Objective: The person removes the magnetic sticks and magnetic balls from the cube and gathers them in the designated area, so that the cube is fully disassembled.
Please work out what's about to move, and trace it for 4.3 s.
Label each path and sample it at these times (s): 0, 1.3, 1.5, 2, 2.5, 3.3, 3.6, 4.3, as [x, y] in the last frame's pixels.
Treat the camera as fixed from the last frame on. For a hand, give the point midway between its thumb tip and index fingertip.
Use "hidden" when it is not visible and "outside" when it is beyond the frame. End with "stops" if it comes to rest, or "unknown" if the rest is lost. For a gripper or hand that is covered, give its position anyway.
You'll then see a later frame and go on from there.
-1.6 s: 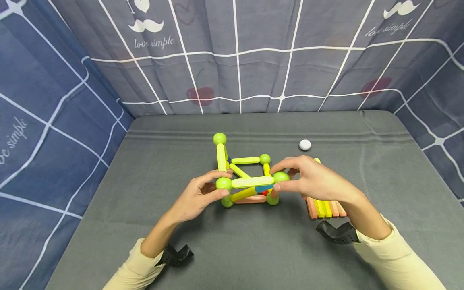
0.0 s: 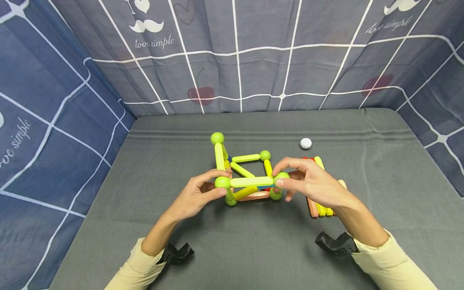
green magnetic ball: [282, 180] [293, 175] [303, 169] [333, 160] [341, 163] [338, 169] stops
short blue magnetic stick: [265, 188] [282, 185] [287, 178] [314, 156] [329, 159] [327, 162] [327, 162] [329, 170]
right hand: [274, 183] [282, 177] [294, 169] [326, 156] [335, 157] [329, 167] [330, 166] [330, 163]

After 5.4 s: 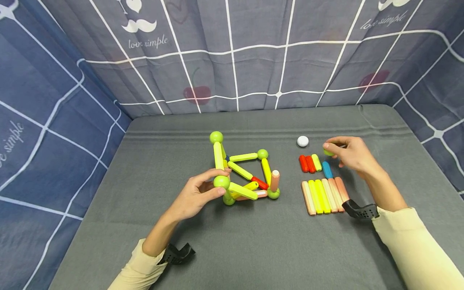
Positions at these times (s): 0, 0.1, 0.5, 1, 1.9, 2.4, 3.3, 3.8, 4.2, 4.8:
green magnetic ball: [329, 150] [328, 144] [317, 138] [313, 141] stops
long peach magnetic stick: [275, 180] [275, 180] [275, 180] [275, 180] [274, 180] [274, 176] [331, 180] [356, 187] [354, 191] [350, 194]
right hand: [325, 144] [323, 139] [314, 135] [313, 134] [269, 189] [271, 187] [326, 176] [353, 180] [350, 185] [348, 187]

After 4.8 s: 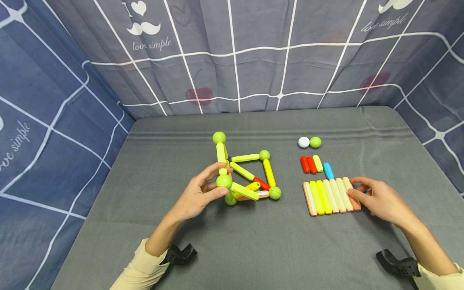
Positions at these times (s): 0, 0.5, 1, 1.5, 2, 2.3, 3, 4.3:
long yellow magnetic stick: [247, 189] [247, 189] [246, 189] [248, 189] [256, 187] [271, 183] [290, 190] [350, 189]
right hand: [349, 187] [312, 186] [252, 189] [254, 189] [264, 187] [277, 180] [293, 178] [346, 176]

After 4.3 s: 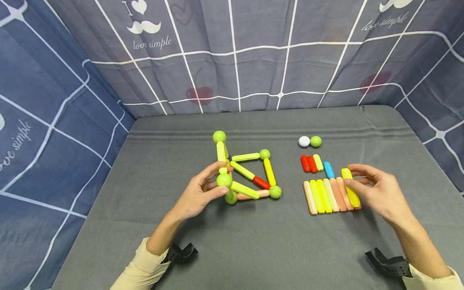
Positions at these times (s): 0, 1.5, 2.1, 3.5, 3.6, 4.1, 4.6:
long yellow magnetic stick: [351, 188] [359, 192] hidden [359, 192] stops
long light green magnetic stick: [245, 190] [245, 190] [245, 190] [250, 192] [253, 191] [265, 187] [276, 192]
right hand: [346, 175] [357, 180] [317, 185] [247, 199] [251, 198] [264, 193] [272, 189]

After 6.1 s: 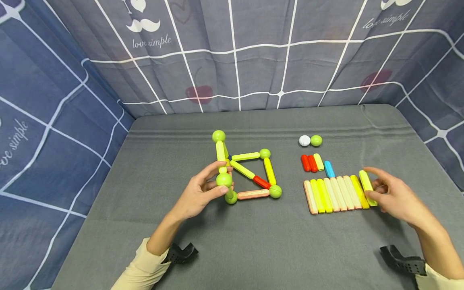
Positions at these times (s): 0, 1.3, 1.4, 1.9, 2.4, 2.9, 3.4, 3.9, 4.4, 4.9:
magnetic stick-and-ball cube frame: [244, 171] [243, 171] [243, 171] [244, 171] [244, 173] [244, 176] [244, 176] [244, 176] [241, 179] [240, 180]
green magnetic ball: [224, 180] [224, 180] [224, 180] [225, 181] [227, 184] [230, 190] [229, 191] [229, 191] [242, 195] [267, 185]
left hand: [226, 178] [226, 177] [226, 177] [226, 178] [229, 182] [228, 179] [221, 169] [215, 152] [204, 157] [211, 181]
right hand: [366, 183] [366, 184] [367, 183] [330, 184] [275, 193] [274, 192] [274, 193] [274, 194] [275, 179] [265, 161]

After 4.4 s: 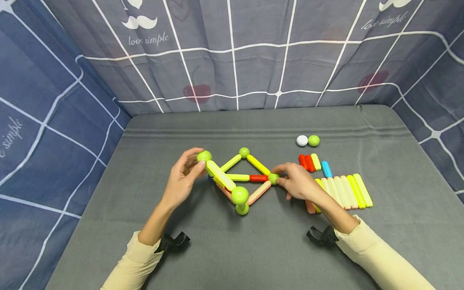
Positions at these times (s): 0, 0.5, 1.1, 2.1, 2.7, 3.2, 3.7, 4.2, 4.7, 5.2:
green magnetic ball: [240, 196] [266, 185] [270, 186] [269, 188] [271, 189] [271, 187] [286, 180] [317, 176] [339, 164] [339, 163]
short red magnetic stick: hidden [248, 191] [252, 193] [252, 193] [254, 192] [255, 179] [269, 173] [303, 163] [328, 156] [331, 158]
left hand: [202, 158] [209, 181] [213, 187] [212, 188] stops
right hand: [273, 179] [263, 161] [265, 171] [262, 190] [264, 192] [264, 189] [282, 179] [313, 174] [336, 161] [336, 161]

